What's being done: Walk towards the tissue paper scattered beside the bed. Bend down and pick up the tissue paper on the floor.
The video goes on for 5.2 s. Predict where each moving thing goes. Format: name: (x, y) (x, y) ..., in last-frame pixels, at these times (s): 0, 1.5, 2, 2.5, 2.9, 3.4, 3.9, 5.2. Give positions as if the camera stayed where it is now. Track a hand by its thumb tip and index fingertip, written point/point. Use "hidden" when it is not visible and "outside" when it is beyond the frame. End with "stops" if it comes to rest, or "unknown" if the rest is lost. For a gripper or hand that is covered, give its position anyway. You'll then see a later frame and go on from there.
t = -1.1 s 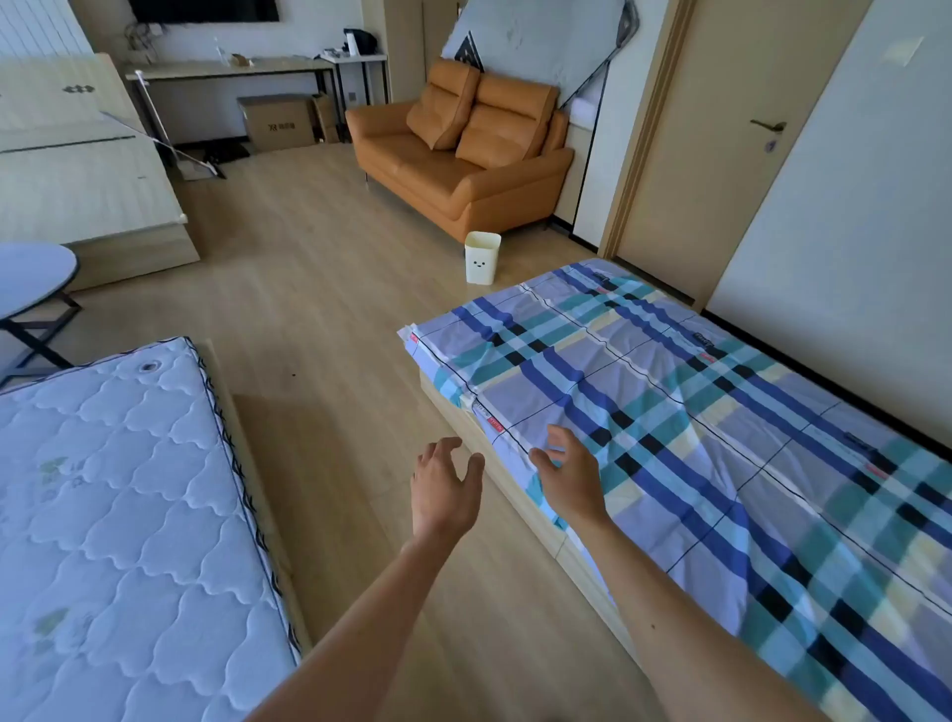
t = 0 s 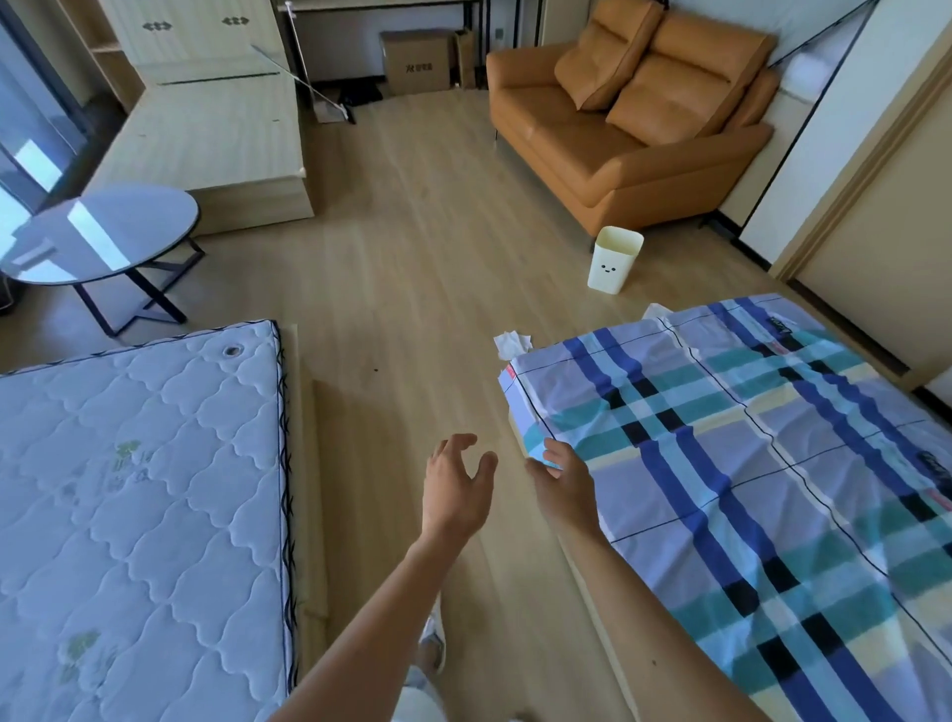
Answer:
white tissue paper: (512, 345) (512, 345) (512, 345) (512, 345) (512, 345) (512, 345) (513, 347) (617, 342)
left hand: (489, 453)/(476, 440) (471, 185)/(471, 186) (512, 159)/(516, 161) (562, 166)/(567, 169) (609, 179)/(615, 187) (591, 245)/(595, 254) (568, 335)/(570, 343) (644, 323)/(647, 326)
right hand: (529, 459)/(541, 441) (492, 210)/(498, 218) (514, 193)/(520, 200) (559, 195)/(564, 208) (586, 214)/(587, 227) (558, 259)/(565, 272) (505, 339)/(522, 343) (617, 337)/(630, 339)

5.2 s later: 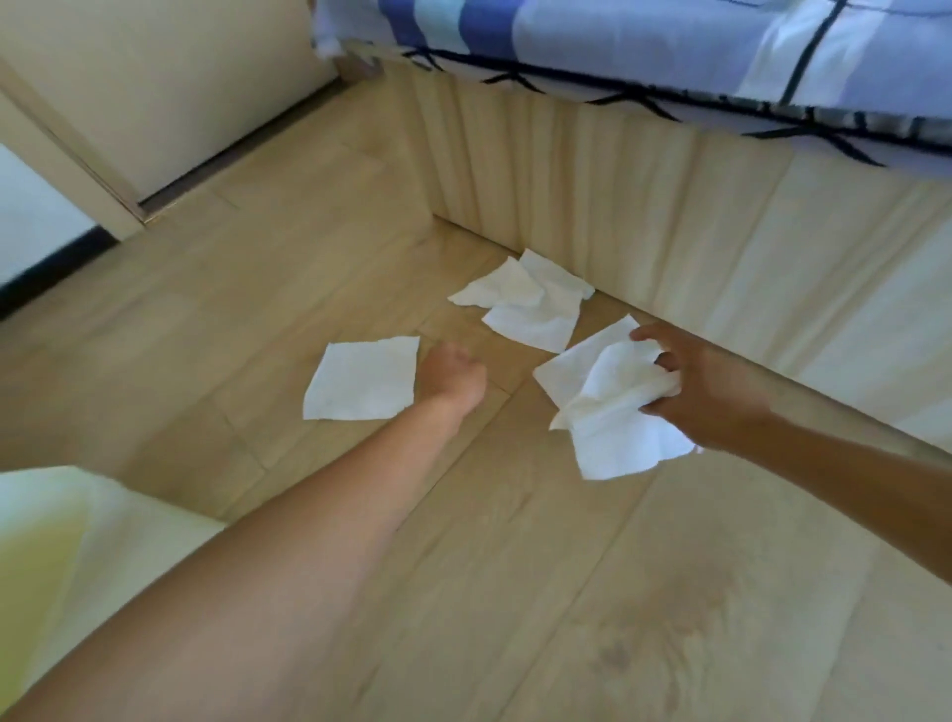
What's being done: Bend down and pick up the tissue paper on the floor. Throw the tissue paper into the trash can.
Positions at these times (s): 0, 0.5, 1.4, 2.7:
white tissue paper: (625, 414) (563, 403) (564, 398) outside
white tissue paper: (580, 365) (644, 357) (666, 388) hidden
white tissue paper: (361, 378) (398, 368) hidden hidden
crumpled white tissue paper: (527, 299) (527, 299) (547, 324) hidden
left hand: (475, 363)/(473, 357) (382, 375)/(362, 354) (537, 330)/(540, 312) outside
right hand: (639, 407)/(632, 351) (578, 391)/(574, 373) (597, 382)/(603, 350) unknown

